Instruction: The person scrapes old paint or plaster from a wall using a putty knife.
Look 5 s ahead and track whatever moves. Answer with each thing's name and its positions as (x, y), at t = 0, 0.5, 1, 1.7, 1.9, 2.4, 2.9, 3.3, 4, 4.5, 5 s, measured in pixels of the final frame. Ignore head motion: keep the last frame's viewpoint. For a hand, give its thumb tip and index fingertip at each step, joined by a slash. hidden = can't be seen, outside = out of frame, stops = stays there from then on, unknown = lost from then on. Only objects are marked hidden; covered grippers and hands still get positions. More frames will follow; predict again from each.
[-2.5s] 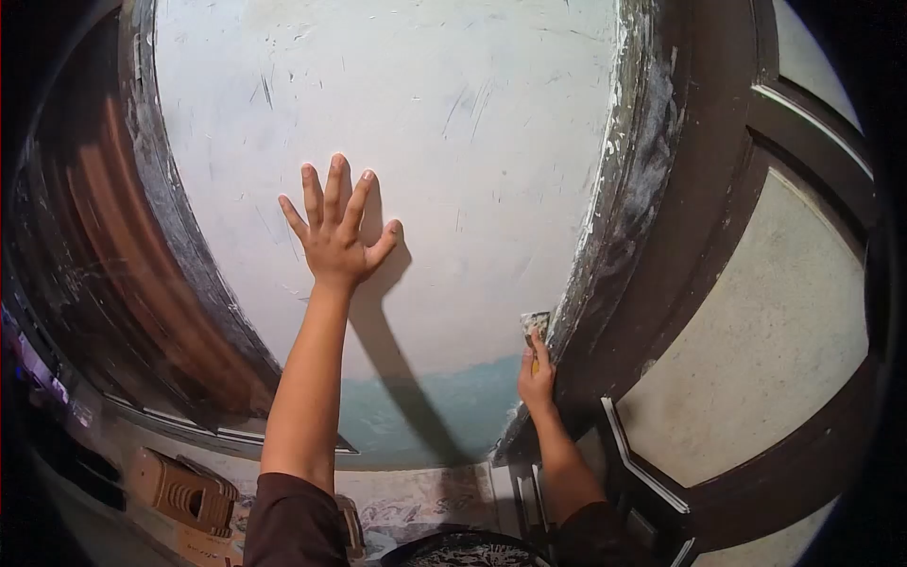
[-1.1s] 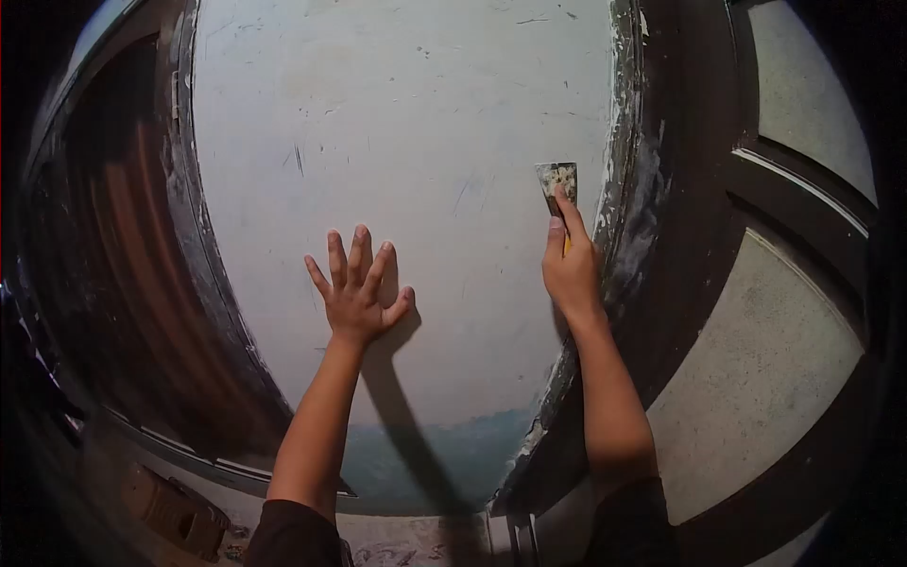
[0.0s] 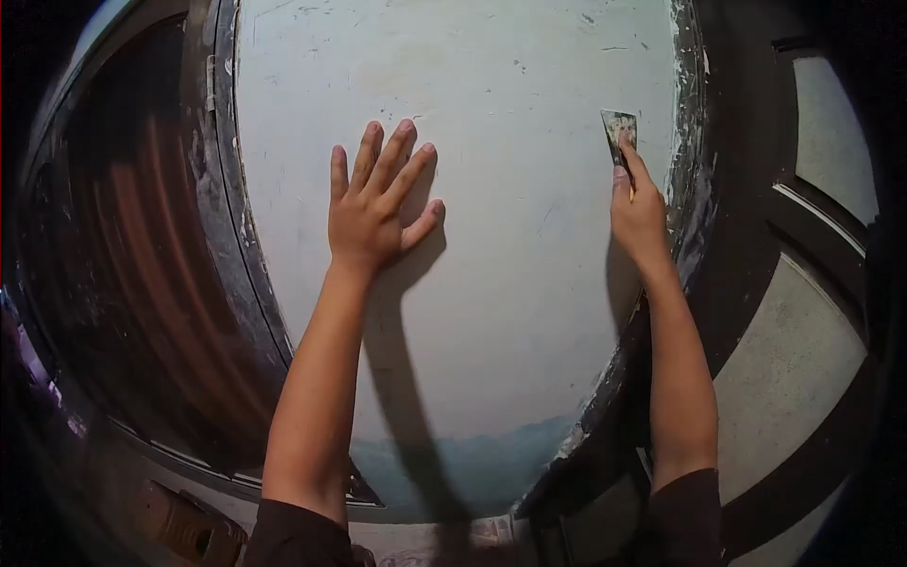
putty knife with yellow handle: (622, 143) (608, 158) (609, 132) (608, 112) (607, 135) (612, 126) (631, 111) (634, 132) (635, 164) (636, 176) (637, 180)
right hand: (619, 168)/(619, 135) (610, 178)/(608, 146) (613, 151)/(609, 130) (610, 135)/(608, 115) (607, 157)/(606, 131) (616, 150)/(615, 122) (633, 134)/(628, 105) (637, 154)/(636, 124) (631, 190)/(633, 160) (633, 200)/(635, 170) (633, 208)/(636, 177)

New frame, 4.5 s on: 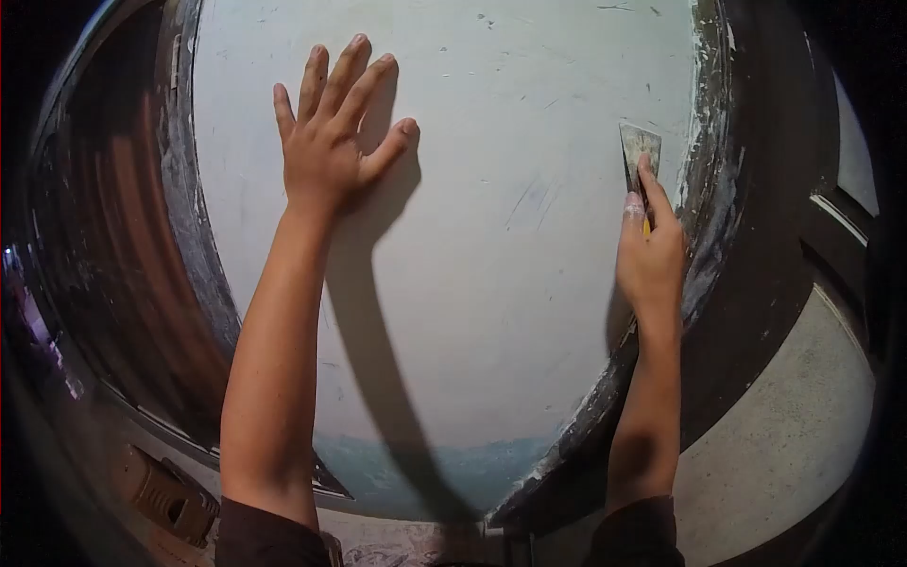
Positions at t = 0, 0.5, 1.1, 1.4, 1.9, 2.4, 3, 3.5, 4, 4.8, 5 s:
putty knife with yellow handle: (641, 164) (643, 170) (656, 141) (649, 164) (648, 159) (642, 118) (631, 94) (611, 121) (593, 134) (567, 122) (561, 82)
right hand: (635, 195)/(641, 158) (635, 205)/(642, 167) (652, 167)/(657, 133) (643, 191)/(650, 159) (638, 191)/(644, 157) (637, 149)/(641, 116) (629, 122)/(632, 97) (612, 148)/(615, 125) (587, 174)/(588, 147) (563, 156)/(572, 132) (557, 110)/(563, 94)

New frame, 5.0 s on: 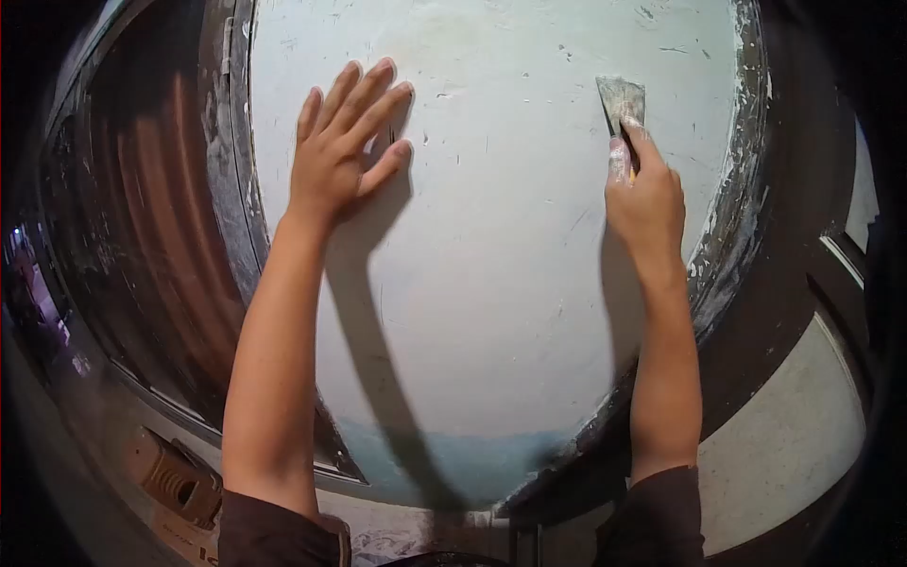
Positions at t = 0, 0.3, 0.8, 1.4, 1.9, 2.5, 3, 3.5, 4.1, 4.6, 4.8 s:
putty knife with yellow handle: (622, 116) (608, 138) (598, 130) (582, 108) (554, 144) (549, 126) (537, 95) (516, 101) (505, 161) (590, 148) (598, 156)
left hand: (401, 142)/(405, 87) (391, 147)/(394, 90) (409, 143)/(391, 77) (403, 131)/(390, 77) (399, 135)/(386, 79) (390, 135)/(381, 83) (387, 137)/(381, 87) stops
right hand: (618, 143)/(621, 126) (595, 165)/(602, 147) (593, 156)/(599, 134) (580, 136)/(584, 118) (547, 177)/(553, 157) (543, 154)/(549, 129) (533, 121)/(541, 109) (513, 137)/(514, 114) (505, 198)/(507, 171) (584, 175)/(589, 147) (594, 183)/(597, 163)

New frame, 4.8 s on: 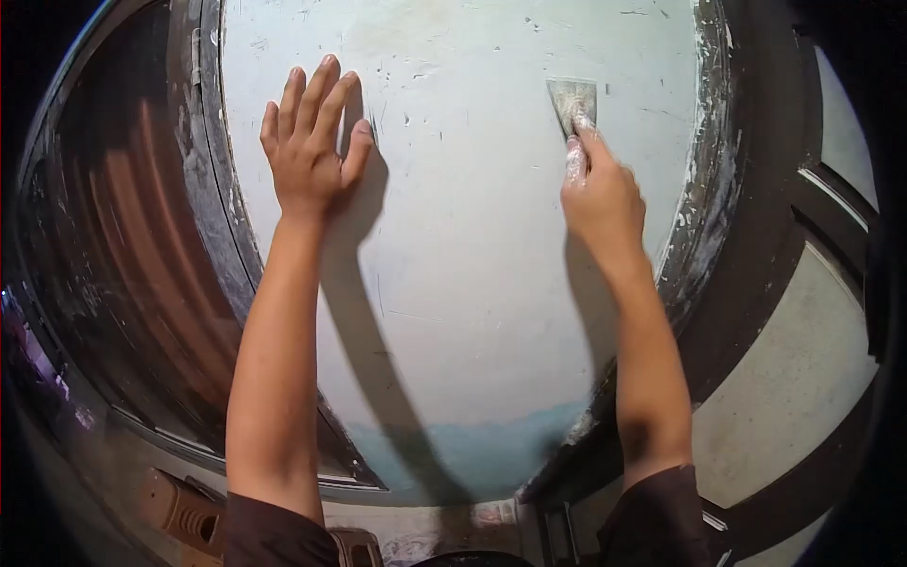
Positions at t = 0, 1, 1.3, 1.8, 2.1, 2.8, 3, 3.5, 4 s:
putty knife with yellow handle: (575, 119) (630, 93) (630, 129) (653, 108) (656, 139) (653, 133) (650, 117) (646, 86) (628, 119)
left hand: (360, 122)/(355, 75) (509, 77)/(500, 21) unknown
right hand: (576, 144)/(575, 126) (631, 113)/(627, 99) (627, 151)/(626, 132) (652, 122)/(647, 108) (654, 156)/(654, 140) (650, 152)/(649, 134) (650, 132)/(645, 118) (645, 103)/(639, 88) (625, 147)/(624, 130)

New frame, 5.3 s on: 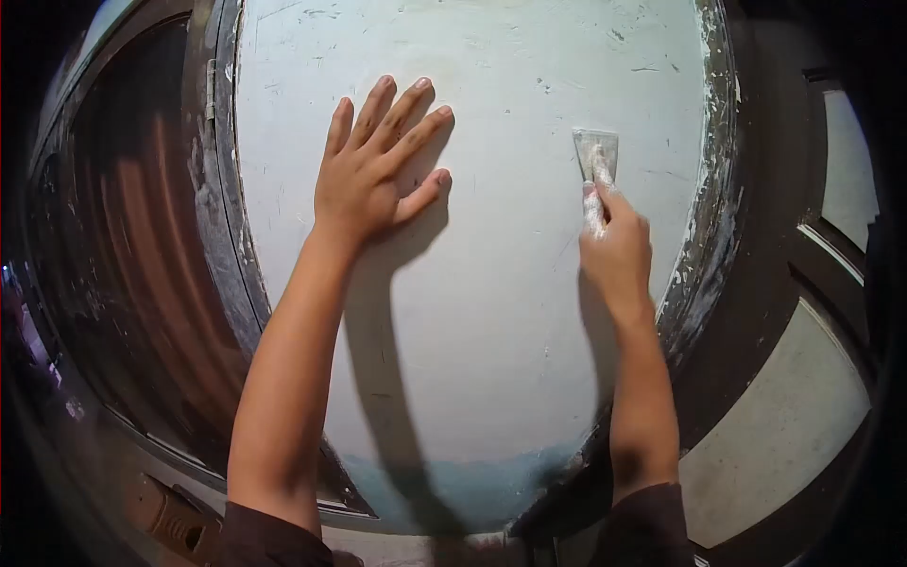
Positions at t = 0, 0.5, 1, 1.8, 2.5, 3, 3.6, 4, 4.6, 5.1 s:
putty knife with yellow handle: (597, 169) (587, 130) (578, 151) (568, 130) (563, 167) (556, 144) (543, 179) (531, 167) (521, 126) (500, 135)
left hand: (440, 169)/(451, 112) (436, 170)/(443, 113) (433, 173)/(439, 116) (430, 170)/(438, 115) (423, 165)/(432, 114) (375, 144)/(390, 99) (378, 156)/(386, 107) (378, 162)/(386, 112) stops
right hand: (588, 202)/(588, 188) (582, 171)/(583, 148) (573, 188)/(578, 171) (576, 180)/(577, 167) (568, 213)/(569, 202) (572, 196)/(568, 182) (553, 230)/(552, 214) (543, 213)/(542, 197) (529, 167)/(532, 158) (507, 180)/(509, 168)

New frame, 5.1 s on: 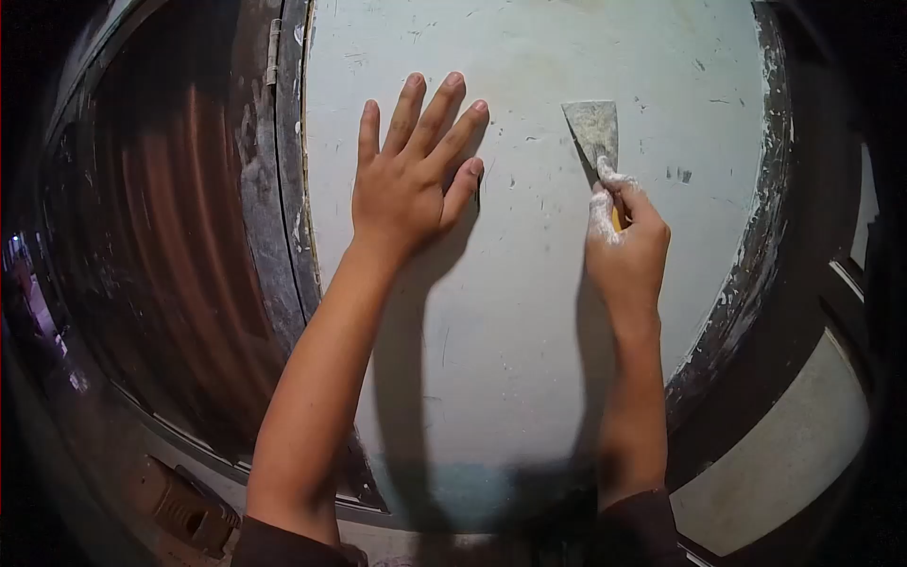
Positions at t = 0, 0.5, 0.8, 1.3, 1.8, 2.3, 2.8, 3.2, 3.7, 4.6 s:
putty knife with yellow handle: (597, 147) (579, 192) (580, 140) (580, 170) (440, 127) (480, 203) (499, 162) (511, 146) (510, 159) (508, 177)
left hand: (474, 159)/(484, 106) (470, 159)/(481, 108) (464, 159)/(479, 108) (584, 201)/(551, 164) (448, 194)/(437, 130) (463, 265)/(489, 206) (481, 224)/(505, 173) (488, 217)/(515, 164) (496, 219)/(521, 173) (493, 241)/(514, 197)
right hand: (602, 194)/(601, 182) (585, 242)/(585, 222) (583, 187)/(584, 167) (569, 195)/(573, 202) (619, 173)/(634, 121) (627, 155)/(649, 104) unknown

